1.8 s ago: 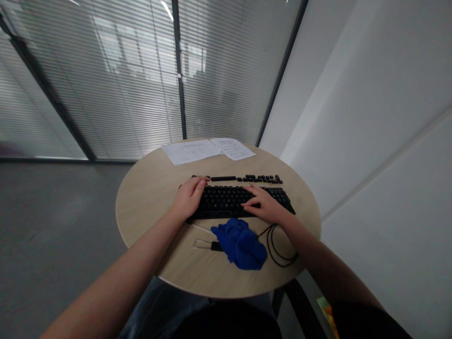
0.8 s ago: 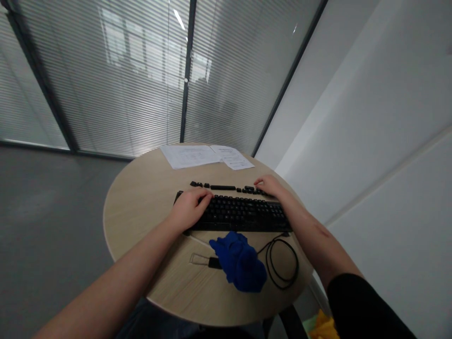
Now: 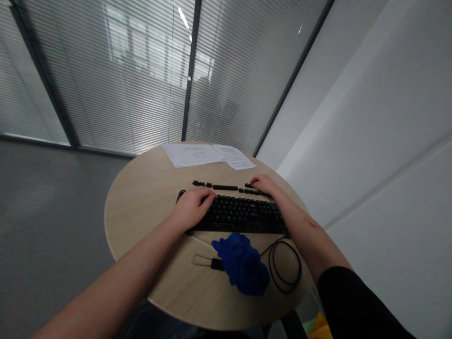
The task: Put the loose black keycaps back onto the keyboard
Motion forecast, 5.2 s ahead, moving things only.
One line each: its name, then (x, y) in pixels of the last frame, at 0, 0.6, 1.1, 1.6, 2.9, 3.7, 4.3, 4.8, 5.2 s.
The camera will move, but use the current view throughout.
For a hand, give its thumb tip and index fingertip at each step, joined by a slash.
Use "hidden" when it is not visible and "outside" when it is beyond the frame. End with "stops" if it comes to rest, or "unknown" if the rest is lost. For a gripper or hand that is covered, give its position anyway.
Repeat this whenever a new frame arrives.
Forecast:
wide black keycap: (249, 186) (262, 199) (261, 219) (260, 219) (262, 220) hidden hidden hidden hidden
right hand: (253, 186)/(250, 184) (263, 201)/(260, 197) (259, 221)/(253, 218) (259, 221)/(252, 220) (259, 219)/(261, 225) (253, 222)/(254, 227) (261, 217)/(259, 222) (258, 219)/(256, 223) (269, 193)/(267, 195)

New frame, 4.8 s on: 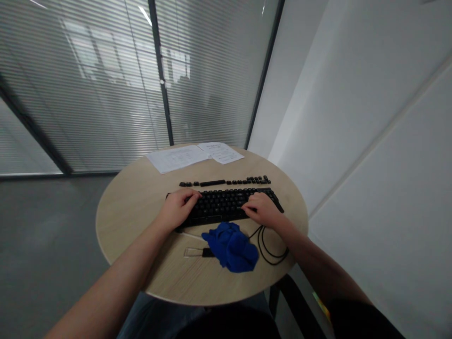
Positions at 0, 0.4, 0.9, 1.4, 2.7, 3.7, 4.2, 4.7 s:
small black keycap: (249, 179) (249, 179) (249, 178) (249, 176) (259, 204) (257, 204) hidden hidden
right hand: (245, 207)/(245, 211) (255, 181)/(254, 183) (250, 177)/(250, 177) (250, 176)/(249, 174) (260, 206)/(257, 205) (260, 206)/(258, 206) (258, 187)/(258, 189) (254, 177)/(253, 177)

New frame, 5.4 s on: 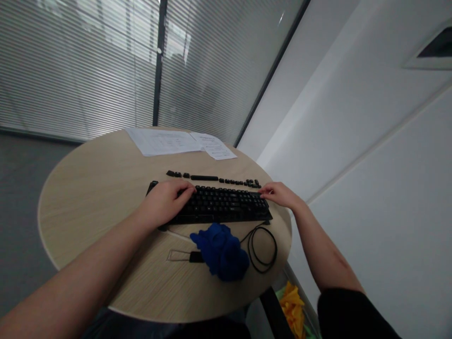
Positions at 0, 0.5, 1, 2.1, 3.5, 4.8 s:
small black keycap: (261, 192) (259, 207) (259, 206) (258, 207) hidden hidden
small black keycap: (248, 181) (248, 181) (248, 181) (248, 181) (247, 180) (265, 207)
right hand: (260, 196)/(257, 194) (260, 211)/(256, 208) (260, 210)/(256, 208) (266, 215)/(256, 211) (249, 181)/(247, 179) (266, 211)/(262, 208)

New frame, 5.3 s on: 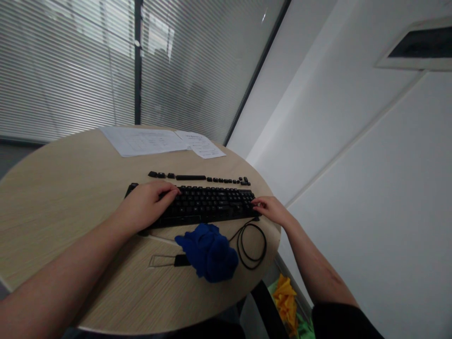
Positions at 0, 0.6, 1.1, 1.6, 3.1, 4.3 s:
small black keycap: (241, 178) (241, 178) (241, 178) (241, 178) (257, 204) (255, 204)
right hand: (254, 208)/(251, 205) (254, 209)/(251, 209) (260, 206)/(252, 207) (255, 181)/(249, 180) (259, 204)/(256, 200) (255, 207)/(252, 204)

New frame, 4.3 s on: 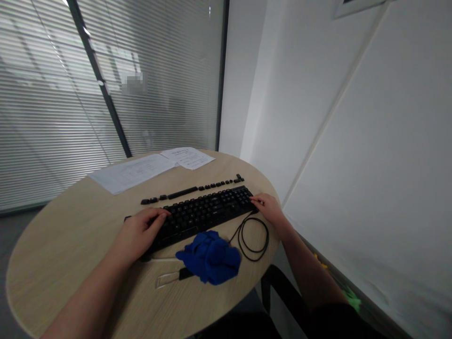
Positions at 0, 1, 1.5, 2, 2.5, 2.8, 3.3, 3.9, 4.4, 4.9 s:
long black keycap: (239, 176) (239, 176) (239, 176) (239, 176) (239, 176) (239, 176) (239, 176) (238, 177) (240, 168) (259, 200)
right hand: (252, 202)/(248, 200) (253, 200)/(250, 199) (252, 201)/(248, 199) (253, 202)/(249, 201) (253, 201)/(250, 201) (251, 200)/(249, 202) (247, 194)/(246, 196) (238, 177)/(240, 177) (240, 169)/(242, 169) (258, 201)/(260, 200)

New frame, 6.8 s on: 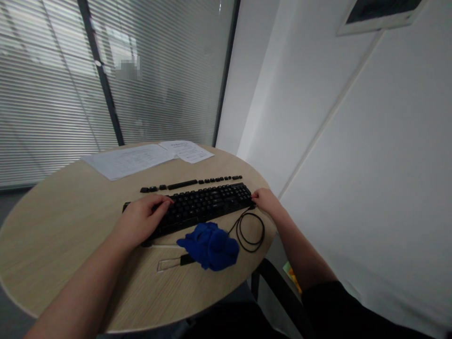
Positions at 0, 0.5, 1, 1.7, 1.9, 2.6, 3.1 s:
left hand: (170, 203)/(172, 205) (170, 203)/(171, 206) (155, 195)/(157, 196) (129, 184)/(133, 185) (134, 187)/(137, 187) (146, 193)/(145, 192) (144, 196)/(145, 194)
right hand: (254, 200)/(251, 202) (259, 197)/(253, 194) (259, 200)/(252, 200) (259, 200)/(254, 195) (256, 185)/(251, 181) (228, 178)/(221, 179) (229, 178)/(223, 180)

